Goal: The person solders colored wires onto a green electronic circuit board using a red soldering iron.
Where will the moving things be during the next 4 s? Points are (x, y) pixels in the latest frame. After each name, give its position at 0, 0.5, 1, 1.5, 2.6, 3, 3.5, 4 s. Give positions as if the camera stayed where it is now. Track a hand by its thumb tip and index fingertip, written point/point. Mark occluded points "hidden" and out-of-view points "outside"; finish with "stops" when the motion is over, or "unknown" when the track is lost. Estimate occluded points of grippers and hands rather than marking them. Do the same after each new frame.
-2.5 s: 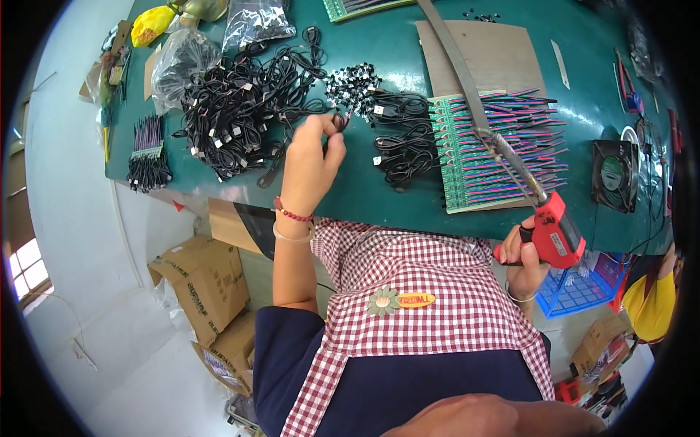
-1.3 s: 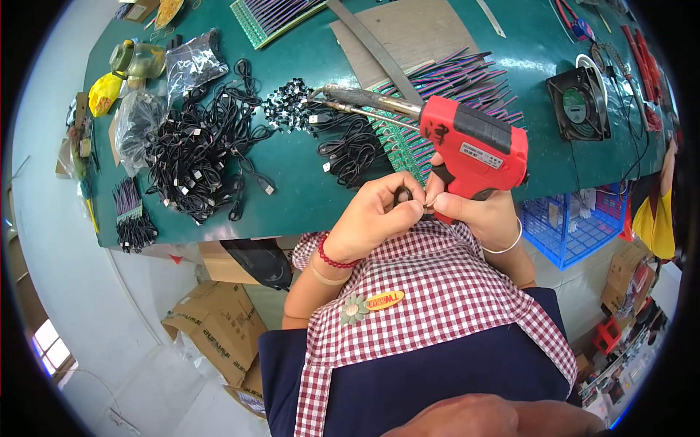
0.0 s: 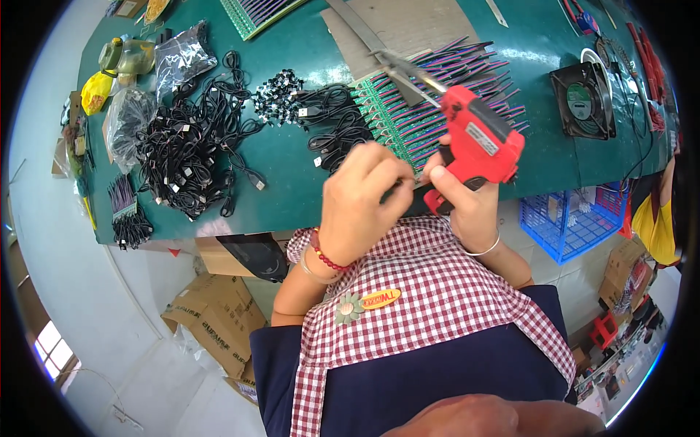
red soldering iron: (477, 137) (507, 201) (498, 208) (504, 210) (521, 201) (530, 184) (497, 147) (457, 148)
coiled black USB cable: (393, 191) (368, 131) (371, 128) (372, 128) hidden hidden hidden hidden
coiled black USB cable: (243, 166) (243, 166) (243, 166) (243, 166) (243, 166) (236, 166) (331, 174) (383, 205)
coiled black USB cable: (245, 129) (245, 129) (245, 129) (245, 129) (245, 129) (245, 129) (301, 146) (302, 146)
left hand: (399, 178)/(399, 173) (381, 150)/(380, 146) (381, 148)/(379, 146) (381, 149)/(378, 146) (383, 151)/(381, 145) (256, 163)/(241, 167) (328, 191)/(332, 164) (397, 208)/(399, 178)
right hand: (437, 174)/(445, 142) (485, 223)/(484, 199) (472, 235)/(474, 216) (478, 236)/(481, 216) (498, 221)/(495, 197) (510, 202)/(504, 179) (449, 183)/(458, 142) (421, 176)/(431, 145)

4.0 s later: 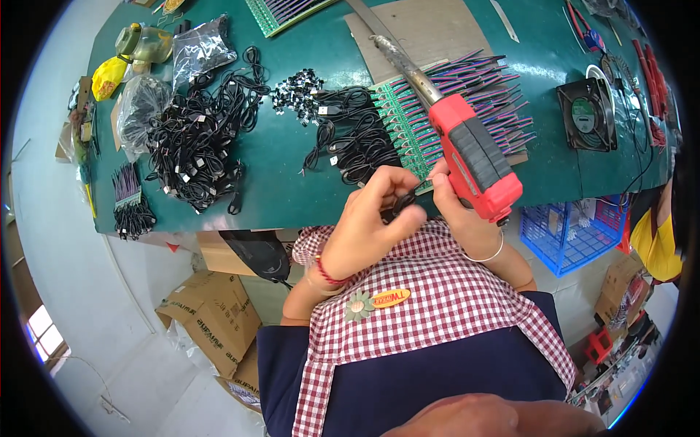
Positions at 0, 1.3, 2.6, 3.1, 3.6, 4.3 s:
red soldering iron: (470, 153) (469, 146) (486, 152) (515, 190) (505, 222) (504, 227)
coiled black USB cable: (398, 203) (406, 196) (405, 190) (388, 145) (390, 140) (392, 135)
left hand: (410, 207)/(414, 178) (425, 190)/(419, 188) (422, 186)/(420, 179) (400, 163)/(400, 159) stops
right hand: (434, 178)/(446, 149) (441, 186)/(444, 171) (447, 184)/(456, 154) (486, 207)/(487, 182) (480, 246)/(483, 230) (479, 247)/(481, 238)

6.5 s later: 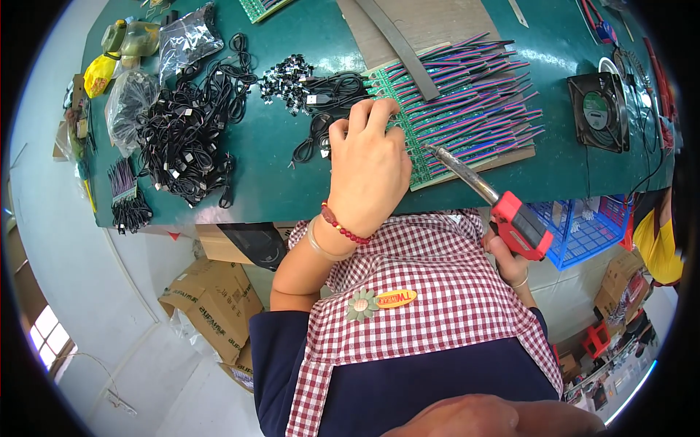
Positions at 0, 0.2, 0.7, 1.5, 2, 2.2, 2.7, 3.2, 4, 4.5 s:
red soldering iron: (517, 224) (516, 224) (511, 225) (513, 226) (523, 226) (532, 220) (548, 205) (534, 174) (494, 137) (486, 149)
coiled black USB cable: (390, 125) (390, 125) (390, 125) (392, 125) (392, 125) (393, 124) (369, 164) hidden hidden hidden
coiled black USB cable: (226, 188) (226, 188) (226, 188) (226, 188) (226, 188) (226, 188) (222, 162) (330, 183) (399, 202) (402, 202)
left hand: (398, 148)/(395, 145) (398, 148)/(394, 146) (400, 151)/(399, 148) (399, 152)/(398, 148) (400, 152)/(399, 148) (400, 150)/(400, 147) (244, 158)/(230, 152) (353, 168)/(344, 168) (421, 187)/(413, 184) (417, 189)/(413, 184)
right hand: (488, 242)/(490, 232) (487, 242)/(489, 232) (485, 245)/(487, 234) (486, 245)/(488, 234) (493, 242)/(493, 229) (502, 236)/(503, 213) (523, 220)/(520, 194) (484, 199)/(493, 157) (450, 173)/(456, 140) (441, 182)/(444, 172)

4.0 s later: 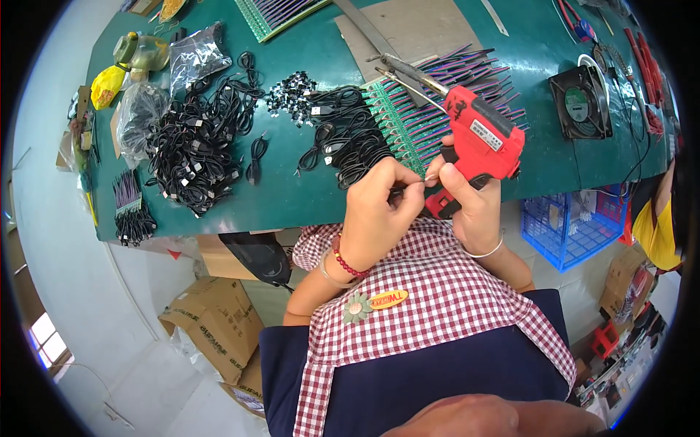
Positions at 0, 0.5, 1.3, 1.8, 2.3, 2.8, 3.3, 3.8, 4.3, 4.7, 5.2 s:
red soldering iron: (479, 133) (473, 145) (485, 143) (474, 158) (471, 154) (484, 151) (521, 204) (509, 225) (509, 227) (505, 227) (513, 230)
coiled black USB cable: (397, 194) (399, 196) (405, 196) (405, 204) (409, 201) (407, 201) (388, 152) stops
left hand: (416, 186)/(409, 183) (414, 188)/(409, 182) (412, 188)/(409, 184) (421, 202)/(415, 193) (422, 194)/(416, 189) (418, 190)/(415, 188) (400, 167)/(397, 164) stops
right hand: (442, 168)/(446, 140) (434, 178)/(437, 170) (442, 180)/(451, 143) (434, 196)/(440, 157) (440, 187)/(440, 173) (442, 180)/(452, 150) (494, 224)/(490, 198) (481, 247)/(482, 239) (481, 248)/(483, 241) (481, 247)/(482, 240) (485, 250)/(485, 245)

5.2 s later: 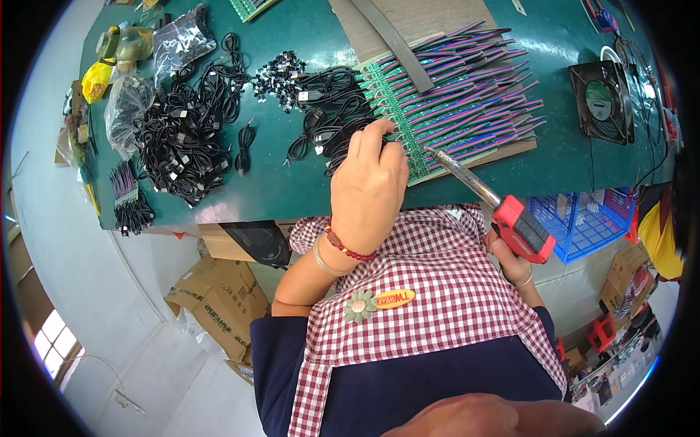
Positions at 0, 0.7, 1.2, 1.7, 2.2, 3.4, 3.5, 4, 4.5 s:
red soldering iron: (520, 227) (516, 227) (514, 229) (518, 229) (521, 229) (660, 183) (644, 145) (653, 205) (517, 166)
coiled black USB cable: (388, 140) (389, 138) (391, 138) (391, 139) (392, 138) (362, 135) (360, 146) (369, 154) hidden
coiled black USB cable: (244, 147) (244, 147) (244, 147) (244, 147) (244, 147) (244, 147) (244, 147) (249, 128) (348, 216)
left hand: (398, 157)/(395, 155) (398, 157)/(396, 155) (398, 158)/(396, 154) (397, 157)/(395, 153) (398, 158)/(395, 153) (387, 160)/(384, 156) (385, 166)/(384, 158) (256, 130)/(241, 122) (363, 205)/(352, 201)
right hand: (488, 245)/(489, 240) (486, 247)/(488, 242) (485, 249)/(487, 242) (485, 248)/(488, 241) (487, 246)/(489, 240) (648, 173)/(648, 162) (636, 146)/(634, 139) (637, 195)/(641, 176) (466, 203)/(473, 159)

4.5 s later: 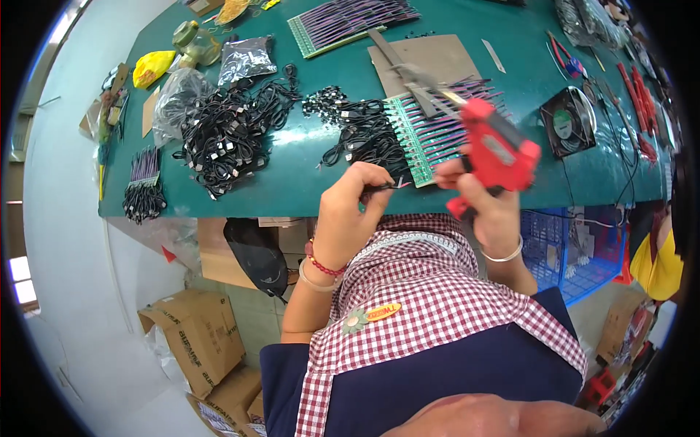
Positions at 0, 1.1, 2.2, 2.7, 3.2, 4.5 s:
red soldering iron: (497, 147) (491, 167) (515, 195) (515, 244) (514, 243) (508, 252)
coiled black USB cable: (374, 191) (418, 199) (403, 171) (405, 166) (406, 164) (409, 158)
left hand: (385, 190)/(379, 180) (433, 199)/(429, 186) (413, 185)/(415, 175) (408, 181)/(411, 175) stops
right hand: (464, 176)/(467, 150) (446, 185)/(454, 165) (485, 213)/(486, 192) (488, 262)/(487, 243) (489, 260)/(488, 243) (482, 267)/(486, 252)

